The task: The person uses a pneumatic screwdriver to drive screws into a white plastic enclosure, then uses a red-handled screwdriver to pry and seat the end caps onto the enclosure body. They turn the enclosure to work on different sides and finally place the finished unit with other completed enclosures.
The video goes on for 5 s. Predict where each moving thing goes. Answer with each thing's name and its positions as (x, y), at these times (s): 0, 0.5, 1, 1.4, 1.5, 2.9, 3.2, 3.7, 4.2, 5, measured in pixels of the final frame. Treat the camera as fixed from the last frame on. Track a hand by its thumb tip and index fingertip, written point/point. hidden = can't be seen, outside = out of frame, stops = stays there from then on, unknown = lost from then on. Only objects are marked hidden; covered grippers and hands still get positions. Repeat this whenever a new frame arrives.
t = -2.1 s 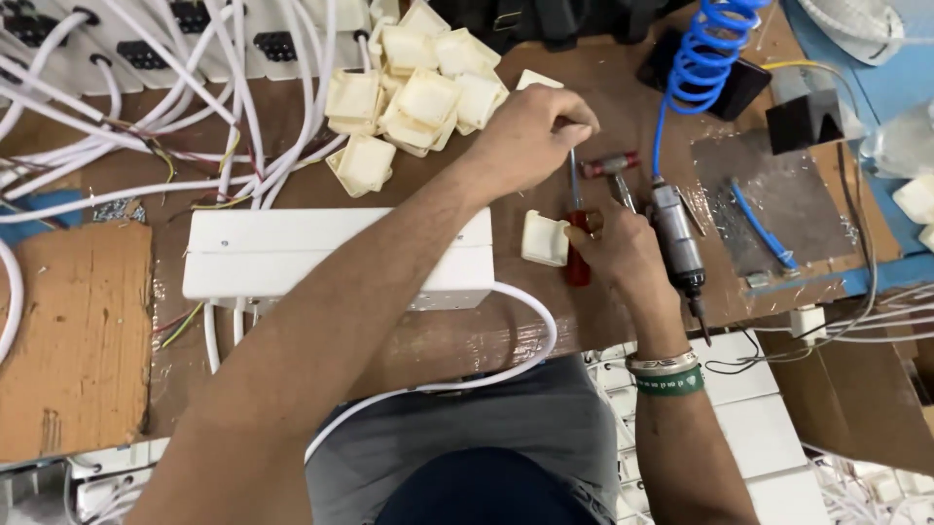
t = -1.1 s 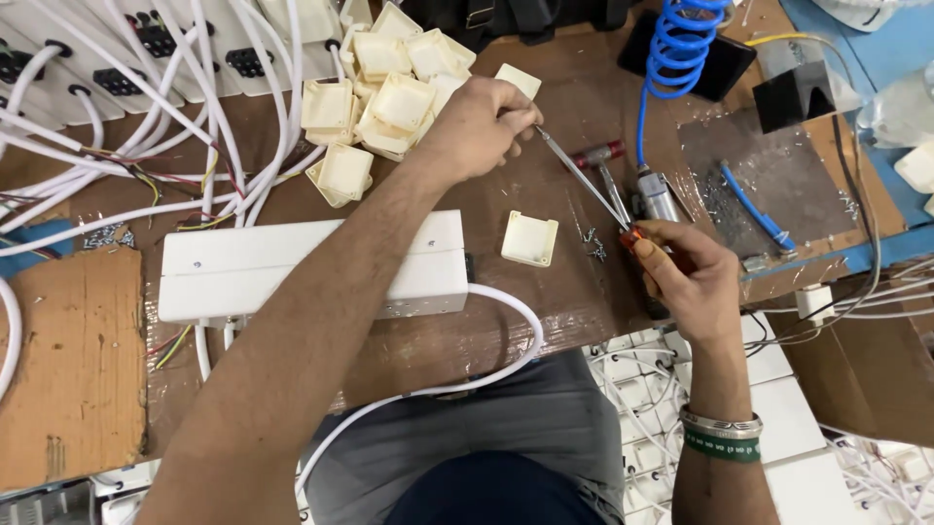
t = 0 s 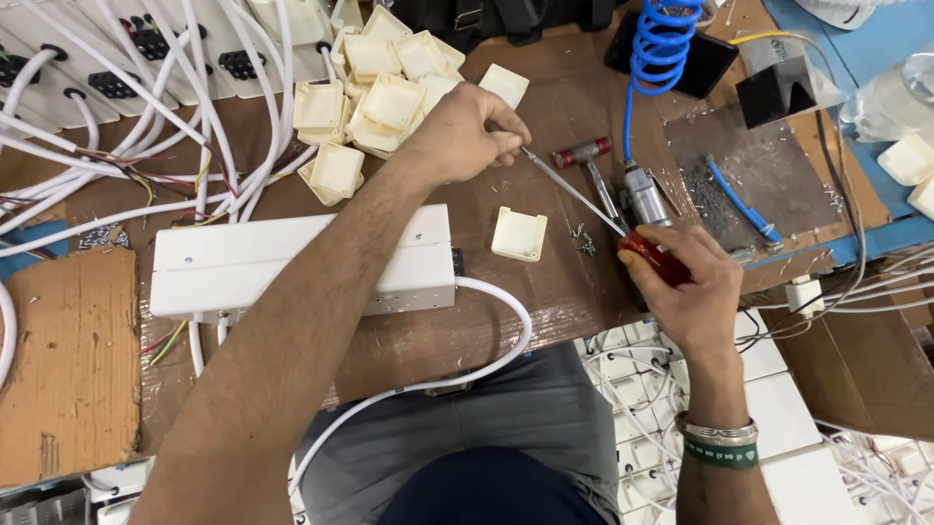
red-handled screwdriver: (619, 230) (601, 237) (566, 193) (567, 193) (566, 193) (505, 219) (494, 223) (490, 227) (487, 225) (555, 200)
cream plastic end cap: (518, 235) (518, 235) (519, 227) (520, 225) (516, 226) (472, 244) (465, 253) (465, 253) (481, 243) (507, 227)
small metal screw: (524, 149) (536, 119) (551, 71) (574, 65) (577, 61) (481, 100) (463, 107) (455, 104) (457, 110) (550, 52)
left hand: (516, 138)/(521, 138) (521, 151)/(529, 115) (502, 191)/(484, 193) (515, 212)/(500, 210) (512, 210)/(503, 203) (487, 252)/(480, 177) (476, 307)/(478, 176) (468, 296)/(473, 171) (465, 285)/(468, 183) (492, 271)/(491, 199)
right hand: (626, 253)/(641, 227) (611, 245)/(596, 270) (533, 227)/(561, 224) (534, 226)/(555, 224) (530, 227)/(549, 224) (467, 285)/(475, 233) (461, 293)/(461, 234) (457, 294)/(454, 234) (460, 290)/(467, 250) (505, 270)/(538, 243)

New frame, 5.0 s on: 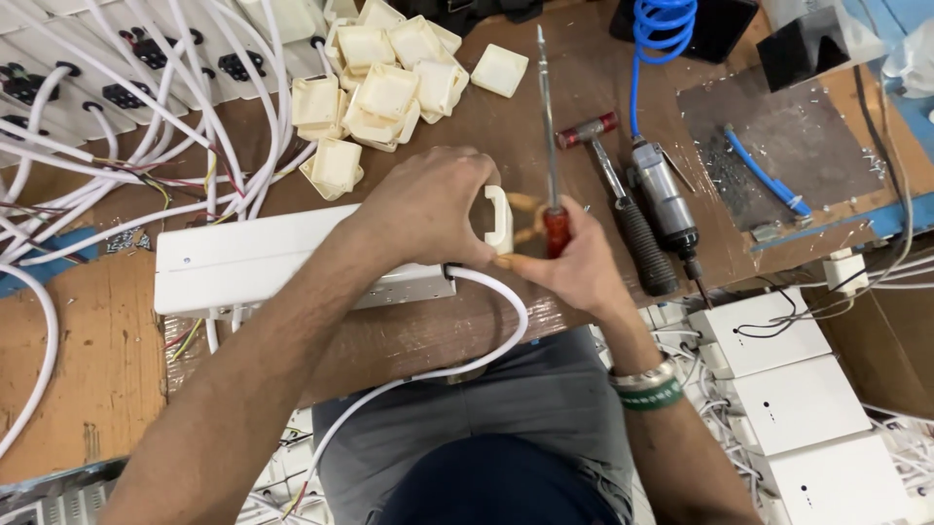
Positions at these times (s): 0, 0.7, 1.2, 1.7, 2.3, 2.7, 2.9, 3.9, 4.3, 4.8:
red-handled screwdriver: (553, 187) (656, 241) (652, 232) (629, 226) (613, 223) (602, 226) (595, 226) (574, 222) stops
white enclosure with cables: (309, 260) (303, 265) (304, 264) (308, 264) (301, 262) (300, 265) (300, 264) (299, 266) (299, 266) (295, 273)
cream plastic end cap: (498, 219) (494, 215) (499, 218) (495, 237) (487, 244) (480, 250) (473, 250) (462, 255) (459, 255) (454, 259)
small metal screw: (539, 31) (521, 199) (517, 200) (510, 211) (501, 216) hidden hidden hidden hidden hidden
left hand: (488, 264)/(485, 190) (482, 245)/(489, 186) (481, 248)/(498, 185) (484, 260)/(505, 178) (477, 270)/(493, 180) (516, 233)/(479, 185) (517, 189)/(464, 203) (511, 188)/(449, 220) (512, 189)/(448, 221) (510, 237)/(503, 221)
right hand: (505, 262)/(538, 232) (678, 274)/(675, 232) (674, 262)/(665, 219) (655, 250)/(641, 211) (630, 241)/(618, 216) (624, 244)/(607, 219) (612, 245)/(597, 219) (590, 240)/(579, 212) stops

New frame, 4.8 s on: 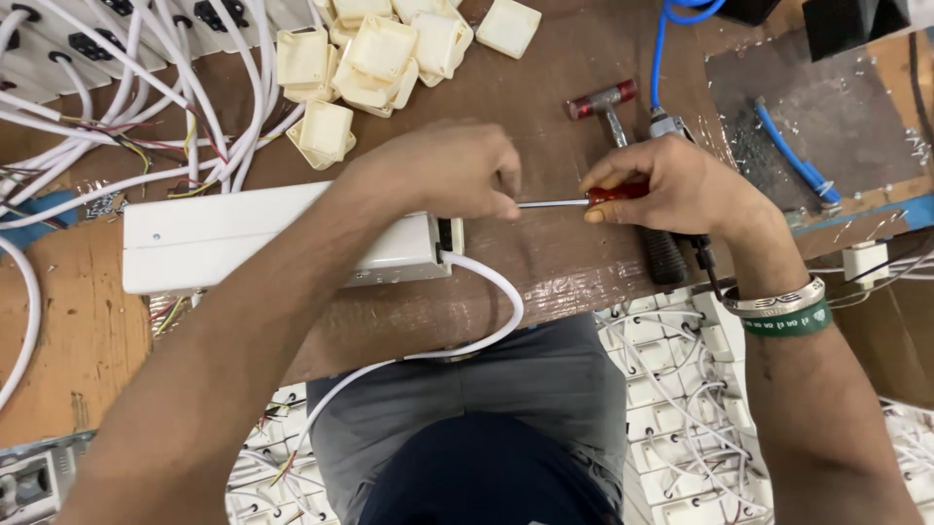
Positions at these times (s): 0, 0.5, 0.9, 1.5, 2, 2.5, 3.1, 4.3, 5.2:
left hand: (514, 214)/(507, 195) (495, 219)/(507, 203) (493, 217)/(502, 204) (506, 216)/(502, 207) (507, 220)/(499, 215) (508, 214)/(497, 215) (515, 205)/(510, 210) (511, 214)/(499, 218) (507, 211)/(508, 212)
right hand: (595, 222)/(586, 188) (618, 230)/(613, 189) (638, 204)/(625, 184) (634, 208)/(632, 170) (632, 187)/(636, 223) (629, 201)/(633, 200) (627, 208)/(629, 172) (633, 189)/(643, 196) (654, 178)/(662, 189)

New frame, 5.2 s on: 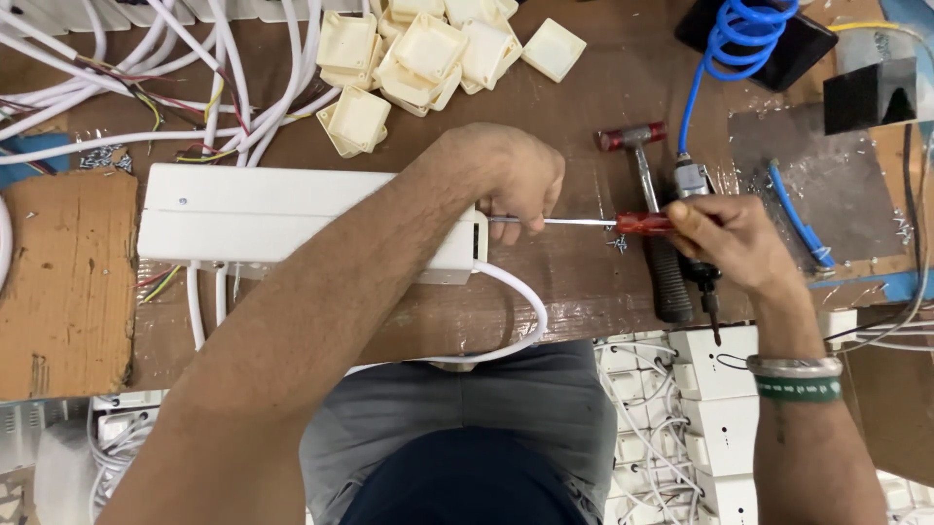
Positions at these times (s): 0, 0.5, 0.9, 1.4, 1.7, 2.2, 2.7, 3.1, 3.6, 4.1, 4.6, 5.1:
red-handled screwdriver: (607, 223) (609, 224) (611, 224) (605, 229) (604, 227) (604, 227) (696, 204) (539, 251) (505, 206) (576, 181) (575, 252) (644, 216)
white enclosure with cables: (306, 222) (306, 222) (306, 222) (306, 222) (306, 222) (306, 222) (303, 243) (309, 335) (333, 311) (366, 219) (346, 242) (336, 245)
cream plastic end cap: (480, 238) (480, 238) (480, 238) (480, 238) (480, 238) (480, 238) (478, 254) (477, 297) (466, 241) (533, 212) (523, 262) (518, 262)
left hand: (533, 224)/(531, 225) (533, 227)/(524, 229) (532, 229)/(522, 232) (534, 231)/(528, 233) (533, 230)/(522, 232) (537, 229)/(529, 230) (457, 270)/(425, 180) (378, 396)/(400, 317) (396, 394)/(420, 350) (427, 323)/(449, 298) (486, 389)/(481, 375) (480, 242)/(446, 202)
right hand: (672, 216)/(675, 227) (663, 234)/(657, 215) (659, 232)/(654, 224) (655, 233)/(659, 237) (655, 228)/(651, 226) (636, 249)/(636, 219) (707, 252)/(704, 246) (518, 271)/(511, 288) (447, 270)/(459, 253) (498, 265)/(549, 231) (498, 322)/(551, 281) (631, 228)/(643, 224)

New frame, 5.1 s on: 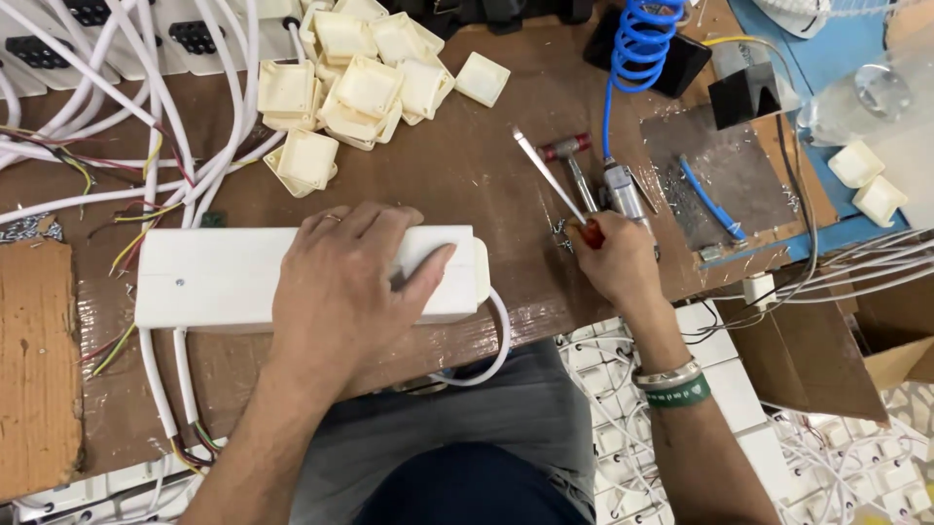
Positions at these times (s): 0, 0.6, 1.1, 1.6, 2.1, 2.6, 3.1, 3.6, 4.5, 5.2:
red-handled screwdriver: (579, 217) (557, 219) (561, 199) (581, 150) (570, 202) (598, 233) (598, 236) (605, 233) (568, 243) (608, 261)
small metal screw: hidden hidden hidden (518, 183) (502, 166) (486, 146) (488, 155) (484, 160) (497, 123) (482, 182)
left hand: (445, 256)/(408, 224) (447, 256)/(413, 224) (456, 238)/(438, 212) (522, 206)/(532, 175) (482, 147)/(486, 134) (471, 153)/(480, 141) (471, 153)/(482, 146) (476, 162)/(482, 154) (496, 289)/(488, 210) (454, 285)/(472, 183)
right hand: (570, 229)/(579, 225) (553, 238)/(567, 235) (547, 234)/(553, 227) (532, 187)/(547, 171) (568, 239)/(574, 204) (610, 275)/(611, 235) (610, 276)/(611, 237) (616, 268)/(622, 229) (560, 283)/(566, 255) (627, 293)/(631, 259)

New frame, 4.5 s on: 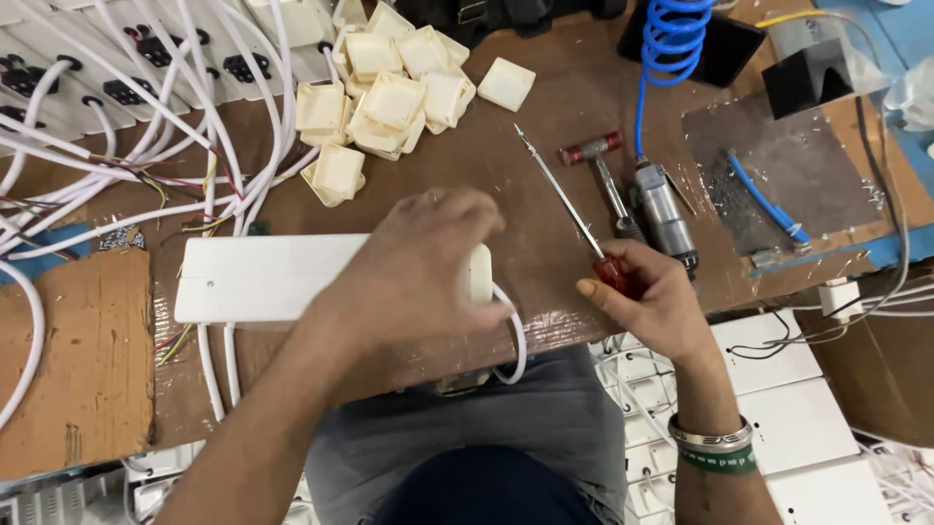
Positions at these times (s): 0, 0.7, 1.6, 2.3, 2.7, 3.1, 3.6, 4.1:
red-handled screwdriver: (595, 248) (640, 266) (636, 274) (627, 285) (627, 286) (620, 285) (614, 263) (601, 245)
small metal screw: (517, 128) (503, 189) (502, 234) (493, 254) (492, 258) (481, 262) (478, 259) (477, 255)
left hand: (501, 300)/(493, 221) (463, 295)/(477, 195) (463, 297)/(477, 183) (462, 301)/(471, 196) (467, 303)/(480, 202) (471, 298)/(482, 199) (470, 290)/(482, 203) (473, 297)/(484, 207)
right hand: (585, 290)/(594, 260) (661, 301)/(665, 265) (666, 304)/(660, 266) (662, 311)/(650, 276) (664, 312)/(650, 277) (654, 308)/(640, 275) (650, 284)/(630, 248) (637, 261)/(616, 229)

